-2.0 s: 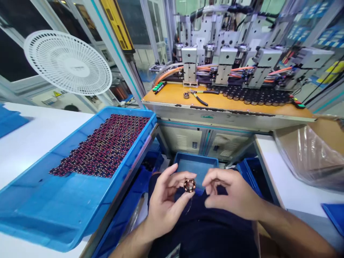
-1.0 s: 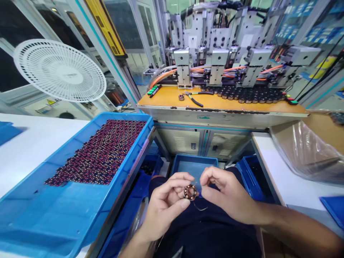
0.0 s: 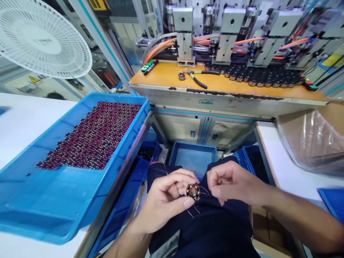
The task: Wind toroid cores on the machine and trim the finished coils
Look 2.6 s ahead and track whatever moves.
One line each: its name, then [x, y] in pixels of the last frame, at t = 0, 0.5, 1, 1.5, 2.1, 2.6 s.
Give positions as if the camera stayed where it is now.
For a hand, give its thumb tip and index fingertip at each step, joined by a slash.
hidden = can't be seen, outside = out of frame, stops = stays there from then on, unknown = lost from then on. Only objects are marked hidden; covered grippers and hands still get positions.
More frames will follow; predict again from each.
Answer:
copper-wound ring coil: [193, 192] [195, 196] [199, 202] [197, 205] [195, 206] [194, 202]
left hand: [195, 203]/[197, 185] [197, 210]/[199, 189] [200, 217]/[203, 194] [201, 228]/[204, 195] [197, 232]/[203, 200] [194, 223]/[201, 196]
right hand: [206, 194]/[214, 195] [197, 180]/[205, 187] [204, 193]/[207, 203] [205, 199]/[210, 209] [214, 199]/[206, 196] [204, 206]/[203, 206]

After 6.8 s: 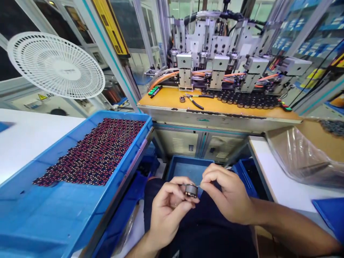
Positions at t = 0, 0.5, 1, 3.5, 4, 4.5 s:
copper-wound ring coil: [191, 191] [189, 184] [198, 183] hidden hidden [220, 175]
left hand: [190, 203]/[185, 199] [189, 193]/[187, 186] [183, 195]/[173, 175] unknown
right hand: [202, 181]/[205, 191] [192, 193]/[200, 198] [202, 184]/[199, 180] [286, 38]/outside unknown

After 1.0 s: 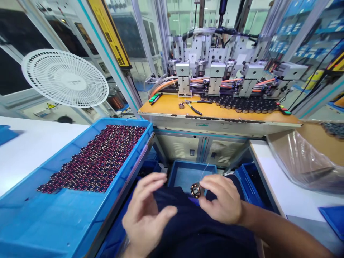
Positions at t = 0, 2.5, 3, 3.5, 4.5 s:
copper-wound ring coil: [196, 190] hidden hidden [218, 182] [150, 181]
green and black cutting pliers: [195, 106] [195, 106] [195, 106] [195, 106] [205, 113]
right hand: [201, 191]/[197, 187] [277, 48]/outside unknown

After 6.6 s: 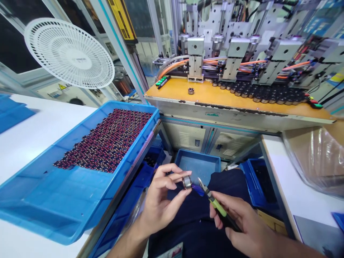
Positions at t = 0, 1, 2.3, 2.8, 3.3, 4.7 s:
copper-wound ring coil: [187, 182] [190, 186] [110, 184] [56, 175] [60, 171] hidden
copper-wound ring coil: [191, 90] [191, 90] [191, 90] [191, 90] [191, 90] [177, 165]
green and black cutting pliers: [216, 204] [213, 204] hidden hidden [211, 89] [211, 93]
left hand: [184, 192]/[177, 188] [184, 195]/[177, 190] [106, 185]/[112, 177] [67, 166]/[65, 167] [71, 167]/[66, 166] [182, 171]/[171, 151]

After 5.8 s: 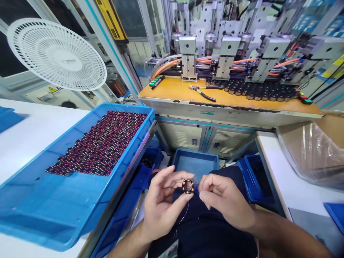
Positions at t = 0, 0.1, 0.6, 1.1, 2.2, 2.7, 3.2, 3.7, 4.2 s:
copper-wound ring coil: [188, 186] [191, 187] [193, 187] [195, 193] [196, 203] [197, 204] [194, 206] [191, 209] [193, 208]
left hand: [188, 194]/[173, 167] [189, 197]/[179, 170] [195, 206]/[196, 180] [198, 204]/[198, 186] [198, 216]/[199, 195] [200, 218]/[202, 199] [200, 229]/[200, 195] [193, 235]/[199, 205] [195, 229]/[200, 203]
right hand: [196, 194]/[204, 196] [197, 197]/[203, 192] [203, 192]/[206, 191] [205, 198]/[211, 196] [203, 197]/[204, 205] [205, 196]/[206, 208] [204, 203]/[210, 213] [212, 205]/[206, 198] [204, 214]/[201, 212]

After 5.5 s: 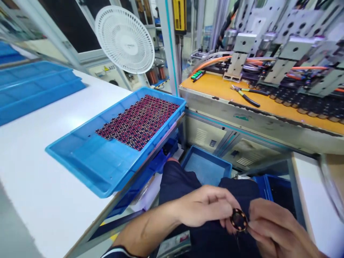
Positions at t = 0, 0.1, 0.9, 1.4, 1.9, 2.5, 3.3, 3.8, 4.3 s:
copper-wound ring coil: [239, 220] [238, 219] [234, 197] [234, 209] [239, 195] [237, 192] [233, 187] [232, 183] [230, 182]
left hand: [236, 214]/[243, 216] [239, 223]/[239, 216] [233, 208]/[233, 195] [232, 208]/[237, 209] [220, 209]/[218, 182] [236, 203]/[225, 193] [231, 196]/[230, 186] [234, 196]/[235, 174] [228, 190]/[235, 178]
right hand: [248, 221]/[246, 229] [246, 219]/[245, 228] [254, 208]/[248, 207] [255, 211]/[246, 214] [249, 195]/[245, 202] [254, 189]/[251, 197] [234, 195]/[226, 191] [235, 189]/[237, 186] [237, 186]/[236, 190]

